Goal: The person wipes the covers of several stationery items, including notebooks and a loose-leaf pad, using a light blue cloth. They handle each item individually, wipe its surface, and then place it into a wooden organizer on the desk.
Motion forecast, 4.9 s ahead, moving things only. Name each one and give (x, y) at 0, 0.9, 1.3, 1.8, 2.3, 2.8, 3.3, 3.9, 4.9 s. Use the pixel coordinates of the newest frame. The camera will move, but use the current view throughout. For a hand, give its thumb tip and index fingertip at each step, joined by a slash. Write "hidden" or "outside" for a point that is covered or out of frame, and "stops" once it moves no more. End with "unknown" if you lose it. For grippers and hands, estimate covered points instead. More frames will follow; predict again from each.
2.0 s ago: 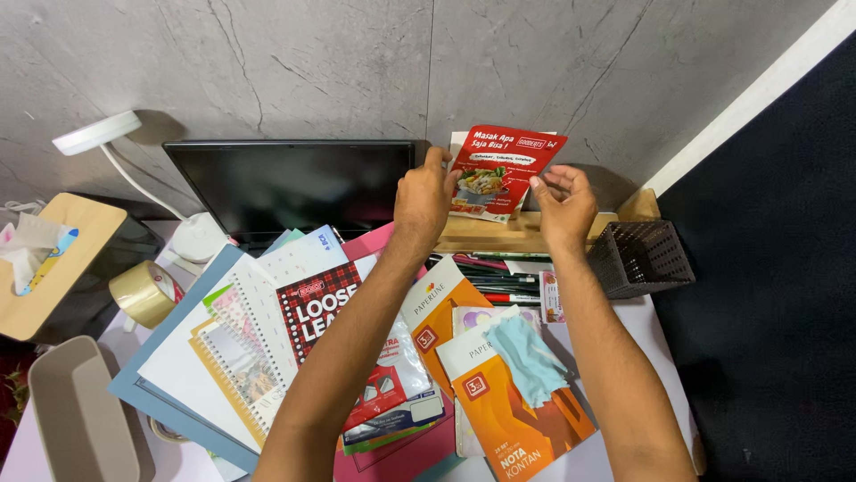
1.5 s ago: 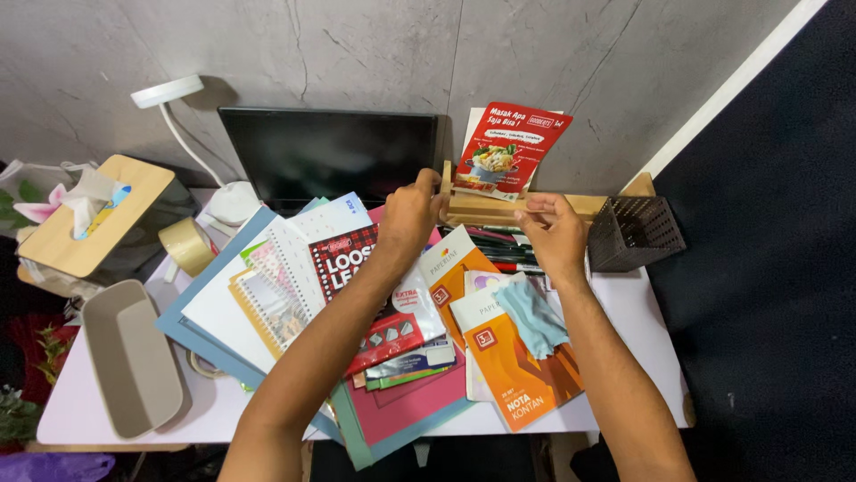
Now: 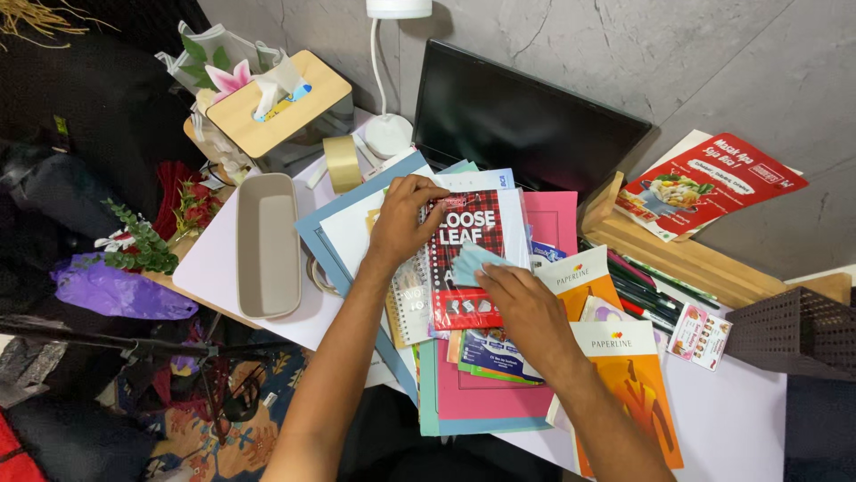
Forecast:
light blue cloth: (476, 265) (458, 184) (479, 256) (482, 281) (451, 180) (484, 283) (490, 267) (461, 178) (487, 246)
right hand: (507, 306)/(482, 273) (492, 203)/(475, 193) (505, 272)/(489, 257) (513, 302)/(494, 283) (482, 201)/(466, 190) (517, 312)/(495, 284) (519, 286)/(500, 268) (493, 202)/(475, 189) (517, 266)/(498, 250)

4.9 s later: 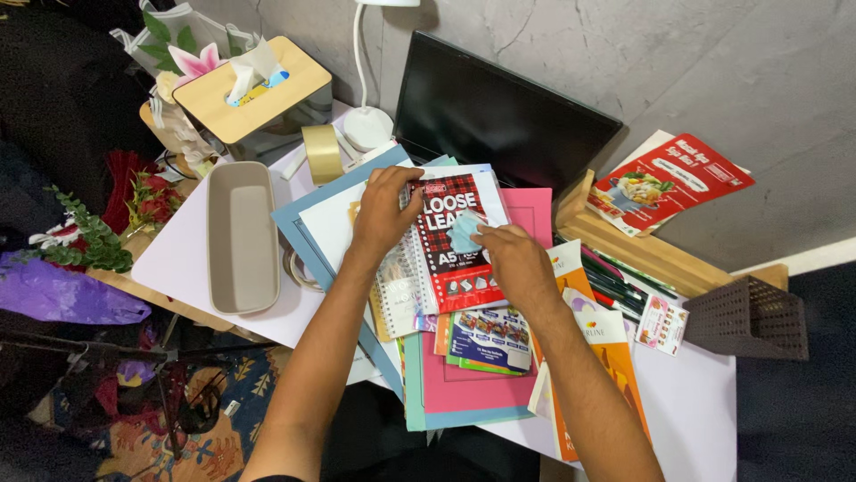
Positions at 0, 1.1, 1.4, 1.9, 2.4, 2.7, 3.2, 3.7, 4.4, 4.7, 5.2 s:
light blue cloth: (467, 232) (484, 286) (470, 250) (438, 172) (480, 284) (485, 243) (448, 195) (488, 254) (457, 221) (539, 257) (585, 268)
red plaid loose-leaf pad: (463, 241) (469, 242) (466, 241) (460, 237) (472, 244) (468, 240) (462, 245) (474, 244) (468, 245) (477, 244) (498, 242)
left hand: (418, 193)/(419, 173) (428, 194)/(428, 176) (426, 191)/(425, 176) (421, 189)/(420, 167) (428, 194)/(426, 177) (425, 194)/(428, 184) (426, 204)/(431, 175) (433, 208)/(441, 178) (431, 203)/(430, 173) (436, 205)/(429, 184) (450, 207)/(434, 186)
right hand: (493, 252)/(476, 238) (510, 312)/(495, 293) (496, 270)/(479, 255) (456, 200)/(441, 183) (507, 312)/(489, 291) (508, 270)/(494, 247) (460, 222)/(451, 197) (495, 284)/(494, 255) (472, 260)/(466, 223) (545, 269)/(534, 250) (561, 260)/(563, 261)

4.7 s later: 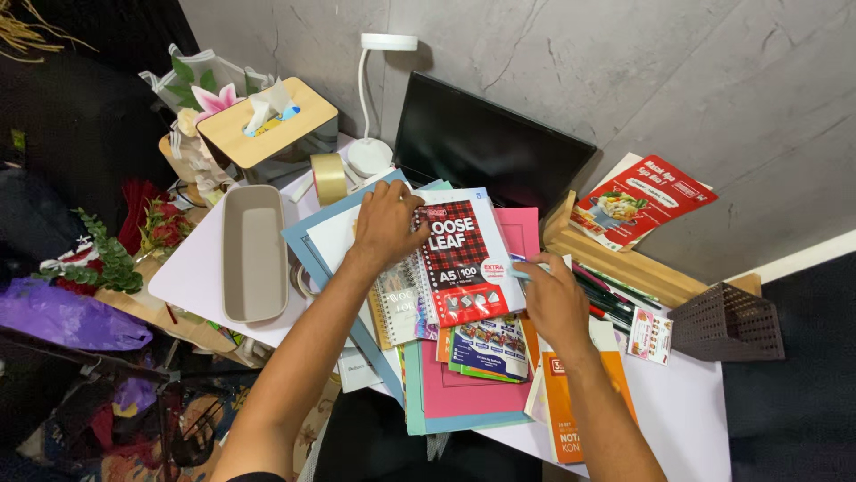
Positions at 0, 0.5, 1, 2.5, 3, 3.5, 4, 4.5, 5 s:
light blue cloth: (520, 270) (563, 280) (491, 304) (494, 264) (423, 255) (468, 226) (443, 277) (473, 228) (489, 256)
red plaid loose-leaf pad: (463, 260) (482, 258) (465, 261) (462, 257) stops
left hand: (423, 225)/(417, 206) (437, 226)/(422, 207) (412, 181)/(421, 191) (441, 212)/(441, 195) (437, 216)/(436, 195) (432, 207)/(437, 193) stops
right hand: (526, 281)/(515, 264) (540, 272)/(543, 274) (471, 333)/(479, 301) (491, 308)/(489, 270) (419, 310)/(419, 266) (460, 272)/(469, 233) (435, 338)/(438, 290) (458, 272)/(467, 239) (477, 302)/(483, 264)

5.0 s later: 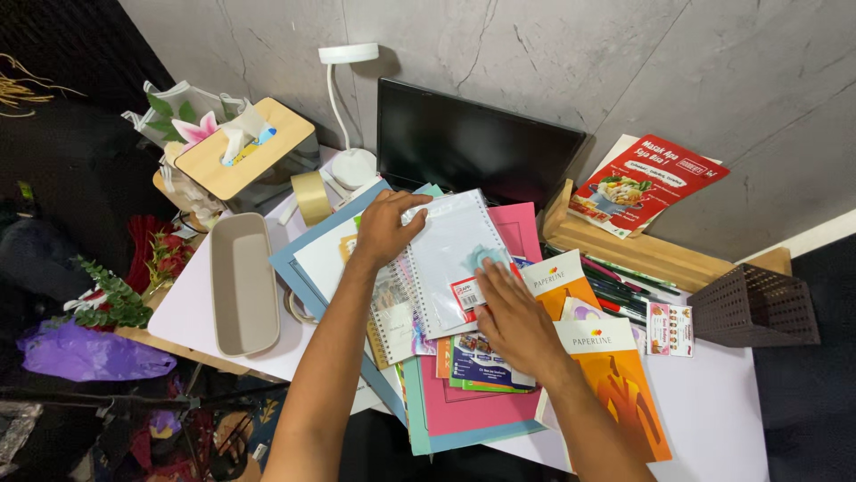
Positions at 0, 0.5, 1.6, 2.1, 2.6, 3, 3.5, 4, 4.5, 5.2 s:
light blue cloth: (486, 260) (445, 272) (468, 222) (475, 288) (501, 258) (442, 270) (479, 228) (480, 275) (481, 292) (590, 321)
red plaid loose-leaf pad: (455, 261) (465, 255) (456, 260) (462, 260) (460, 257) (461, 257) (455, 261) (466, 259) (465, 257) (507, 240)
left hand: (426, 213)/(430, 198) (428, 214)/(431, 198) (429, 214)/(431, 199) (429, 216)/(432, 200) (430, 212)/(434, 196) (427, 215)/(431, 198) (428, 218)/(430, 201) (429, 216)/(433, 199) (433, 213)/(434, 196) (481, 187)/(482, 167)
right hand: (477, 310)/(481, 269) (440, 332)/(443, 286) (453, 266)/(462, 227) (465, 352)/(471, 304) (486, 304)/(498, 266) (433, 328)/(436, 282) (466, 273)/(472, 236) (478, 328)/(478, 286) (506, 338)/(488, 303) (584, 318)/(590, 287)

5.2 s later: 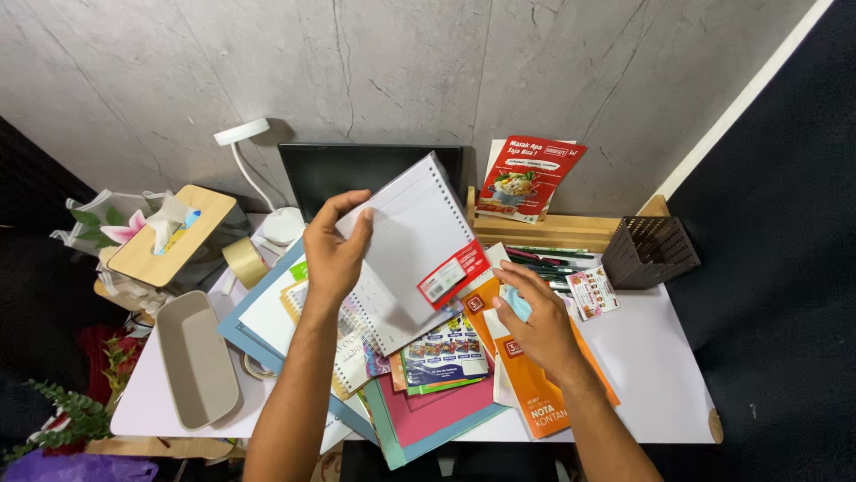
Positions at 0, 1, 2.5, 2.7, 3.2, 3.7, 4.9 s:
light blue cloth: (515, 303) (535, 310) (543, 307) (535, 299) (440, 271) (370, 275) (381, 291)
red plaid loose-leaf pad: (408, 252) (553, 179) (529, 176) stops
white spiral calendar: (364, 321) (364, 321) (364, 321) (399, 280) (388, 290) (356, 299) (369, 299)
left hand: (369, 213)/(365, 197) (487, 187)/(483, 175) (460, 231)/(454, 218) (384, 236)/(378, 225) (355, 249)/(343, 237) (338, 252)/(338, 247) (337, 254)/(338, 249)
right hand: (496, 301)/(495, 272) (573, 210)/(569, 202) (527, 271)/(538, 243) (530, 317)/(542, 285) (455, 284)/(451, 262) (395, 311)/(378, 279) (405, 337)/(387, 297)

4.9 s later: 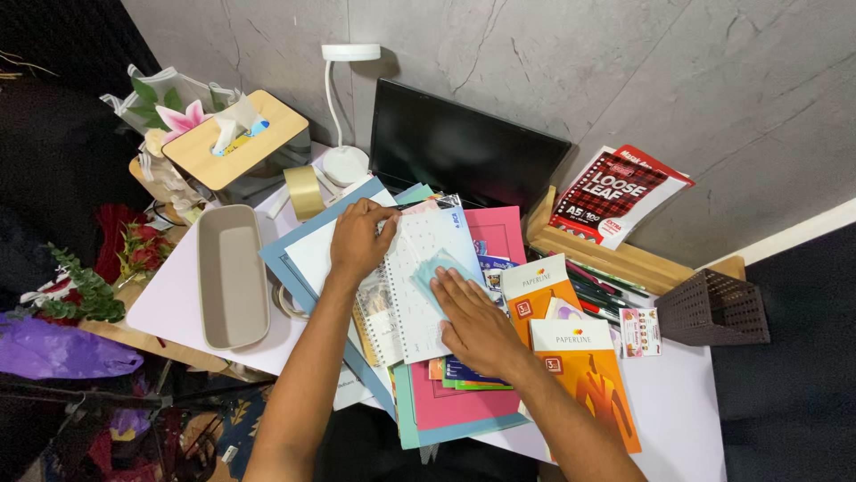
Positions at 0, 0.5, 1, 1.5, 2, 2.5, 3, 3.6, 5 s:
light blue cloth: (436, 273) (415, 201) (437, 274) (442, 291) (408, 202) (440, 261) (461, 308) (435, 209) (429, 225)
white spiral calendar: (436, 281) (431, 280) (435, 282) (439, 285) (432, 285) (439, 283) (443, 285) (441, 283) (454, 280)
right hand: (445, 326)/(437, 280) (424, 247)/(417, 209) (440, 325)/(434, 280) (445, 345)/(438, 298) (419, 253)/(411, 213) (443, 313)/(437, 267) (463, 361)/(458, 315) (430, 255)/(432, 216) (425, 273)/(428, 231)

